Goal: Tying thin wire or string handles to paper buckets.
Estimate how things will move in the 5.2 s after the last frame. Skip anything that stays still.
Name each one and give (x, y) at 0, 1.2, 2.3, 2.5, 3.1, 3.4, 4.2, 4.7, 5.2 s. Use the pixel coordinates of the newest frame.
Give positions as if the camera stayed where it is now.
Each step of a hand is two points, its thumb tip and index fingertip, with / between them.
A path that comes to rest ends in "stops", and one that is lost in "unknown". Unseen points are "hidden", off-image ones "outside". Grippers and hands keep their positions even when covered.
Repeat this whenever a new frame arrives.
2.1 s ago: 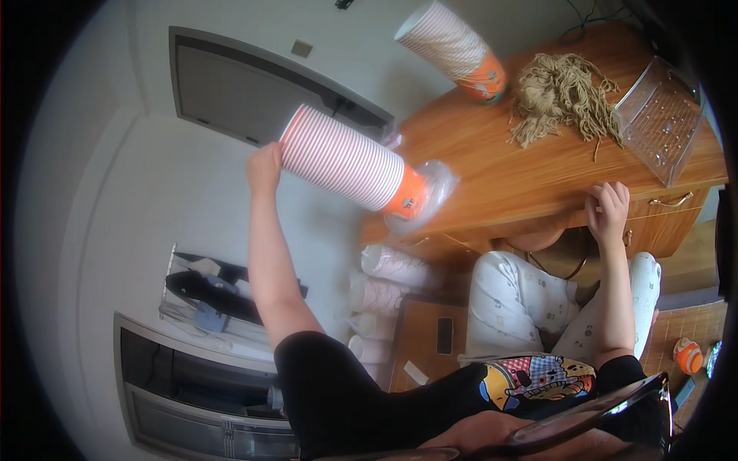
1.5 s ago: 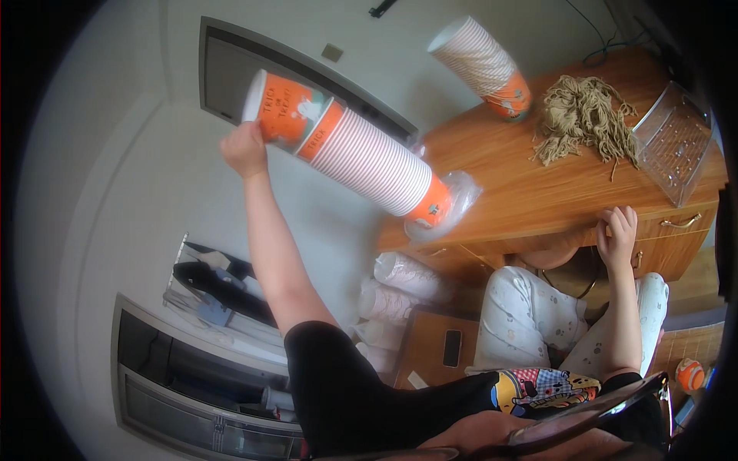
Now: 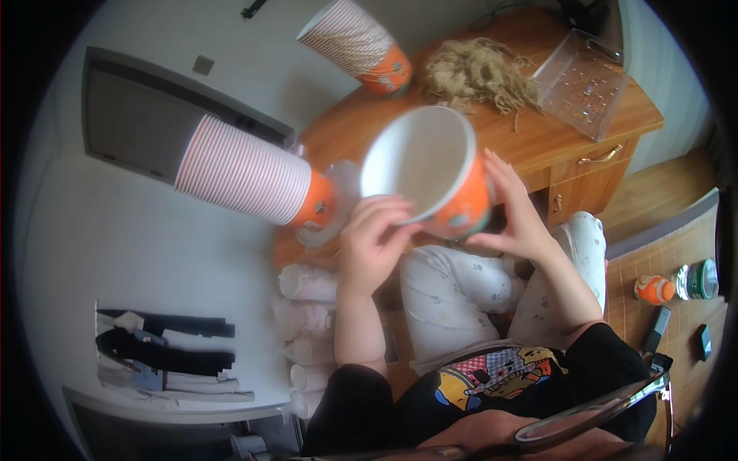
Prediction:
orange paper bucket with white interior: (429, 173) (421, 156) (421, 156) (421, 156) (421, 156) (421, 156) (416, 159) stops
thin tan string handle: hidden (515, 138) hidden hidden (446, 212) (445, 203) (441, 201) hidden hidden
left hand: (412, 224)/(406, 216) (412, 233)/(395, 229) (510, 258)/(543, 246) (489, 248)/(514, 247) (449, 225)/(461, 229) (436, 216)/(443, 225) (436, 210)/(440, 220) (432, 201)/(440, 204) (440, 204)/(442, 200)
right hand: (474, 239)/(488, 162) (529, 174)/(530, 155) (521, 268)/(521, 259) (495, 254)/(486, 242) (446, 223)/(429, 208) (444, 193)/(420, 170) (438, 196)/(410, 182) (430, 196)/(405, 181) (428, 198)/(410, 178)

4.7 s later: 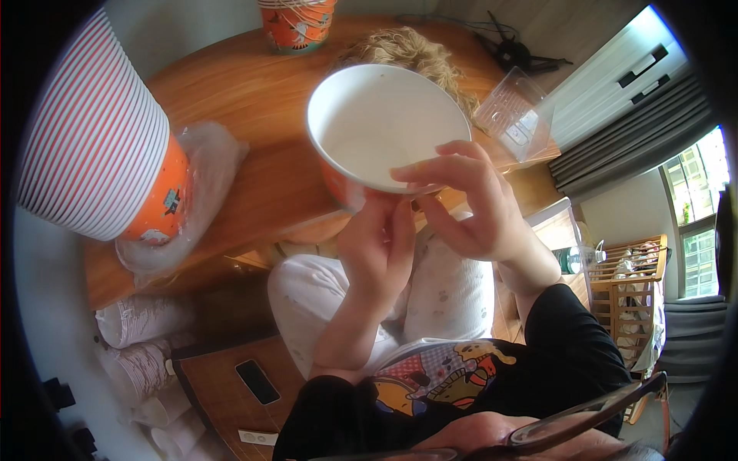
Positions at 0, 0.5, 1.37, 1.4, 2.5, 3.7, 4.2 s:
left hand: (401, 202)/(403, 206) (403, 205)/(403, 200) (400, 215)/(407, 211) (400, 215)/(406, 210) (400, 216)/(401, 204) (397, 219)/(395, 211) (375, 207)/(373, 199)
right hand: (428, 197)/(425, 171) (427, 200)/(425, 168) (411, 278)/(432, 255) (410, 274)/(432, 248) (421, 244)/(436, 230) (416, 223)/(427, 209) (397, 204)/(414, 182)

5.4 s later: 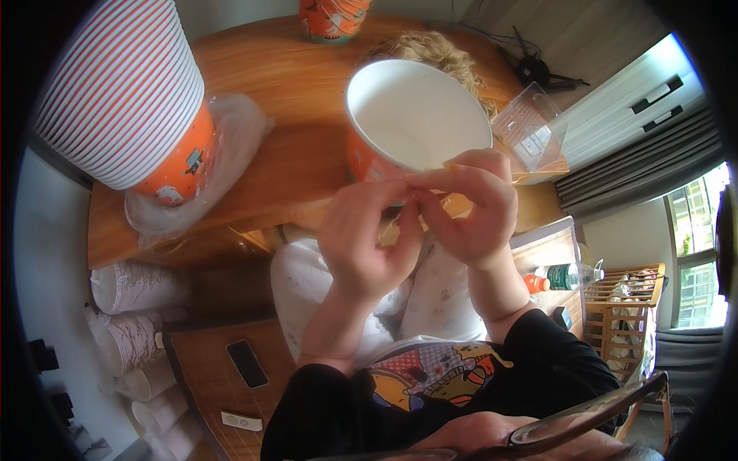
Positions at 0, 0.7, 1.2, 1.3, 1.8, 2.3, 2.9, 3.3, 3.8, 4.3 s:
thin tan string handle: hidden (426, 174) (428, 173) (428, 173) (424, 174) (429, 182) (435, 186) (434, 186) stops
left hand: (407, 202)/(406, 190) (409, 202)/(406, 188) (408, 199)/(408, 195) (407, 200)/(407, 197) (407, 201)/(408, 199) (415, 202)/(417, 196) (418, 198)/(416, 192) (423, 198)/(425, 188) (421, 197)/(422, 188) (431, 193)/(426, 190)
right hand: (422, 192)/(434, 166) (427, 196)/(452, 203) (426, 191)/(469, 204) (426, 190)/(470, 199) (428, 195)/(461, 191) (435, 202)/(436, 195) (445, 191)/(454, 186) (444, 194)/(456, 184) stops

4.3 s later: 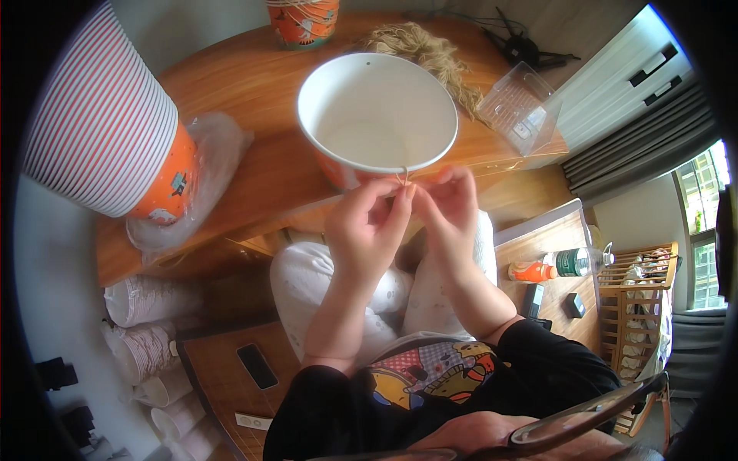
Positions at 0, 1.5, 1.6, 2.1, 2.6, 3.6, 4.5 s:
left hand: (406, 189)/(401, 186) (388, 198)/(398, 198) (389, 193)/(401, 194) (393, 197)/(401, 195) (400, 201)/(403, 197) (378, 192)/(406, 197) (397, 194)/(413, 194)
right hand: (420, 191)/(439, 178) (408, 212)/(434, 206) (408, 211)/(437, 202) (411, 216)/(439, 205) (422, 200)/(406, 183) (423, 212)/(443, 202) (417, 213)/(438, 210)

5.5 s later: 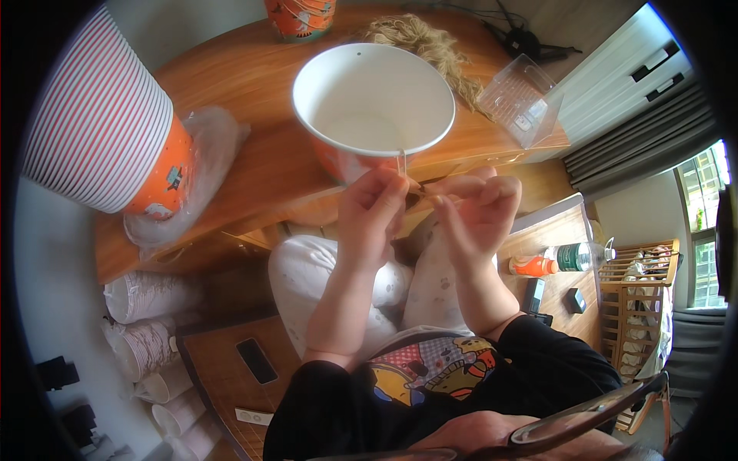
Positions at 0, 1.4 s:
left hand: (399, 178)/(407, 183) (393, 207)/(408, 197)
right hand: (436, 195)/(483, 196) (411, 227)/(404, 213)

